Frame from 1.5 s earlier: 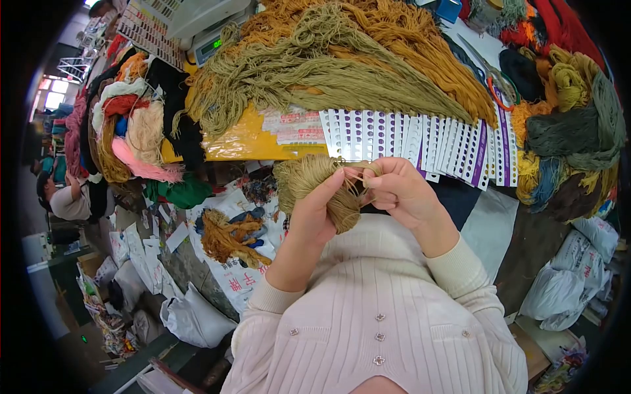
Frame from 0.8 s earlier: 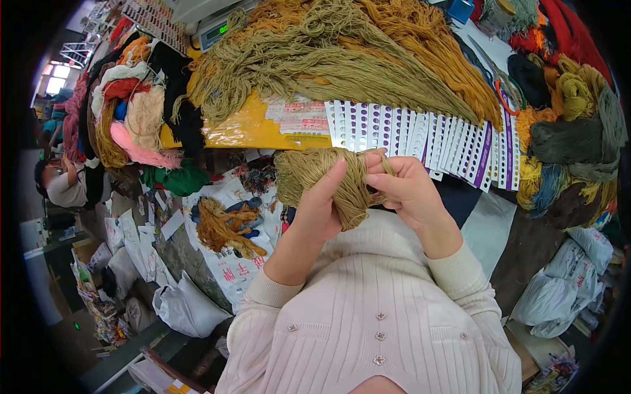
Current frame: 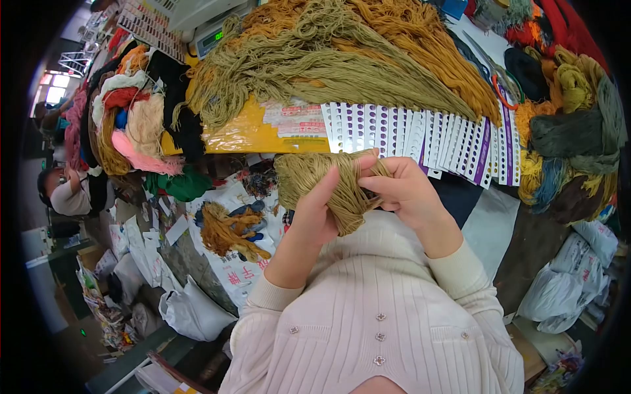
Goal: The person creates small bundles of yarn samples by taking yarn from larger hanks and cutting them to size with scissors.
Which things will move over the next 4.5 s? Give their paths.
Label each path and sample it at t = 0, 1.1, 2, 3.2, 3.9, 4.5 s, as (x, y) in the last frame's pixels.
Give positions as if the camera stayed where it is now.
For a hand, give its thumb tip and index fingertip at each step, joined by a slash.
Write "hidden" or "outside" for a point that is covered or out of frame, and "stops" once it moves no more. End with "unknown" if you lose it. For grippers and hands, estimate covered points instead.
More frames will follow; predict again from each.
olive yarn hank: (320, 184) (213, 184) (472, 118) (485, 113) (485, 115) (469, 93)
small bunch of olive yarn strands: (377, 175) (566, 175) (544, 159) (541, 157) (525, 146) (491, 119)
left hand: (329, 163)/(371, 157) (157, 148)/(160, 143) (491, 135)/(489, 138) (501, 129)/(501, 128) (499, 119)/(496, 125) (486, 108)/(489, 105)
right hand: (369, 181)/(363, 182) (620, 236)/(618, 235) (496, 140)/(500, 133) (503, 139)/(507, 130) (497, 132)/(497, 133) (501, 130)/(498, 125)

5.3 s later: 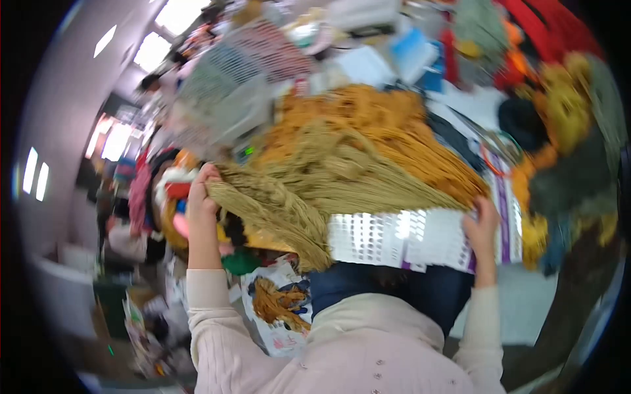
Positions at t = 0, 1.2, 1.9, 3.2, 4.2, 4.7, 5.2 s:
olive yarn hank: (261, 207) (295, 270) (292, 272) stops
left hand: (205, 164)/(207, 163) (316, 265)/(339, 259) (314, 264)/(331, 263) (315, 266)/(336, 262) (316, 264)/(334, 270) (318, 269)/(333, 266) (311, 266)/(332, 267)
right hand: (470, 215)/(476, 201) (334, 270)/(329, 270) (332, 271)/(328, 271) (338, 274)/(332, 274) (334, 282)/(332, 277) (340, 284)/(338, 282) (342, 276)/(340, 277)

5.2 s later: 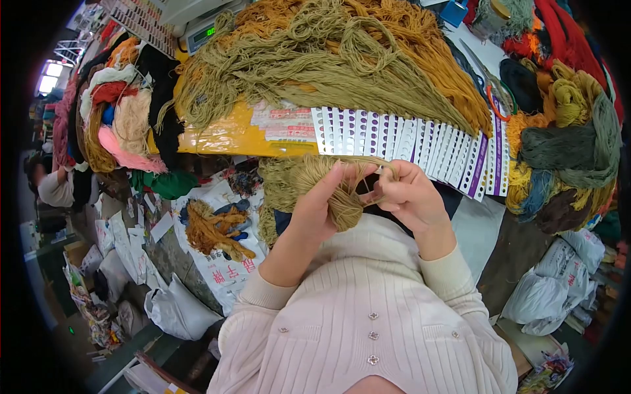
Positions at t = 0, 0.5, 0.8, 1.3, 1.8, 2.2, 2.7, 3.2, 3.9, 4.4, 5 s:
olive yarn hank: (306, 182) (310, 182) (313, 182) (316, 183) (224, 167) (207, 126) (463, 132) (468, 125) (481, 122) (466, 130) (479, 128)
small bunch of olive yarn strands: hidden hidden (381, 170) (391, 181) (488, 191) (559, 198) (529, 177) (524, 176) (527, 177) (554, 157) (515, 156)
left hand: (333, 165)/(367, 167) (346, 170)/(378, 160) (353, 171)/(374, 160) (350, 172)/(364, 181) (172, 130)/(180, 124) (205, 77)/(216, 73) (495, 150)/(494, 151) (489, 145)/(487, 148) (491, 130)/(492, 133) (491, 149)/(488, 156) (493, 138)/(495, 143)
right hand: (390, 179)/(385, 180) (377, 177)/(367, 177) (381, 176)/(372, 175) (406, 192)/(402, 194) (577, 204)/(576, 210) (604, 223)/(603, 216) (505, 151)/(505, 151) (492, 158)/(499, 149) (496, 159)/(500, 151) (585, 171)/(589, 165) (492, 149)/(493, 145)

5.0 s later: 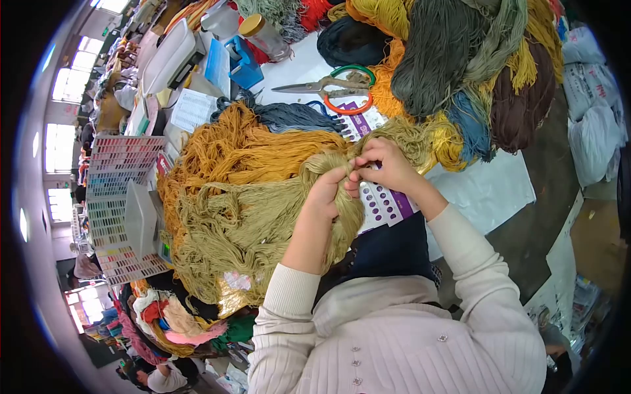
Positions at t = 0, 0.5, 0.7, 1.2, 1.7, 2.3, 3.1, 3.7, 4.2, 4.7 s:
olive yarn hank: (325, 177) (258, 224) (233, 222) (304, 198) (177, 303) (257, 359) (280, 329) (279, 332) (269, 367) (283, 345)
small bunch of olive yarn strands: (396, 138) (303, 172) (299, 179) (336, 173) hidden hidden hidden hidden hidden hidden
left hand: (350, 161)/(358, 162) (214, 180)/(220, 180) (214, 189)/(215, 186) (307, 177)/(305, 170) (112, 312)/(111, 307) (202, 386)/(211, 391) (246, 365)/(249, 363) (266, 392)/(257, 385) outside (282, 318)/(279, 316)
right hand: (364, 166)/(362, 161) (373, 164)/(370, 159) (368, 164)/(364, 159) (364, 172)/(360, 158) (350, 179)/(343, 160) outside/(264, 393) (269, 353)/(264, 353) (265, 337)/(249, 339) (269, 329)/(256, 328) (281, 331)/(271, 330)

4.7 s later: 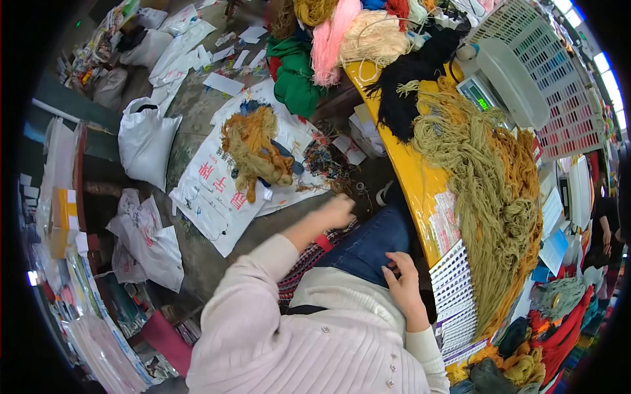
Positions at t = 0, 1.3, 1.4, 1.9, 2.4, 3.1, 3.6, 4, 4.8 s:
gray-green yarn hank: hidden outside outside outside hidden (509, 338) (525, 233) (447, 266) (460, 227)
left hand: (351, 216)/(350, 206) (385, 230)/(380, 212) (386, 232)/(382, 213) (382, 239)/(375, 220) (445, 234)/(445, 228) (458, 269)/(470, 256) unknown
right hand: (386, 271)/(389, 256) outside outside outside unknown

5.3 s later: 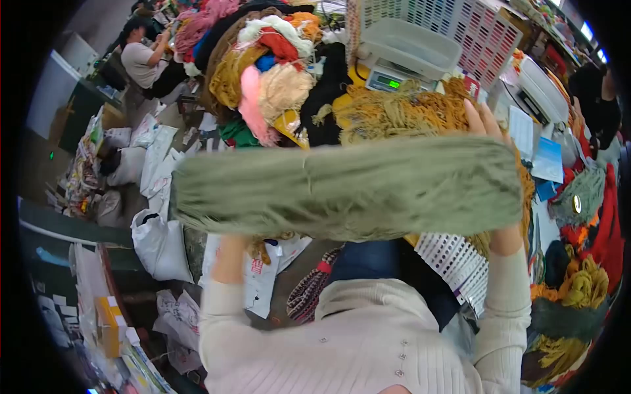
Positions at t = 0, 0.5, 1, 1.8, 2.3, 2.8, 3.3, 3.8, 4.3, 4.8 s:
gray-green yarn hank: (345, 187) (301, 195) (346, 223) (431, 233) (425, 215) (421, 217) (362, 201) (248, 202) (212, 199) (230, 200)
scissors with orange and green handles: (537, 254) (537, 254) (543, 261) (553, 274) (459, 267) (473, 254) (431, 202) (424, 139) (330, 222) (316, 237)
left hand: (222, 170)/(240, 147) (168, 160)/(216, 115) (356, 180)/(387, 189) (420, 187)/(454, 201) (410, 168)/(454, 182) (406, 173)/(448, 186) (389, 201)/(381, 146) (199, 210)/(169, 168) (161, 187)/(199, 137) (178, 180)/(223, 131)
right hand: (450, 156)/(467, 110) (454, 242)/(448, 232) (530, 260)/(537, 254) (546, 271)/(555, 261) (462, 286)/(446, 281) (471, 270)/(453, 263) (401, 235)/(412, 186) (407, 168)/(406, 128) (341, 251)/(331, 227) (327, 260)/(330, 242)

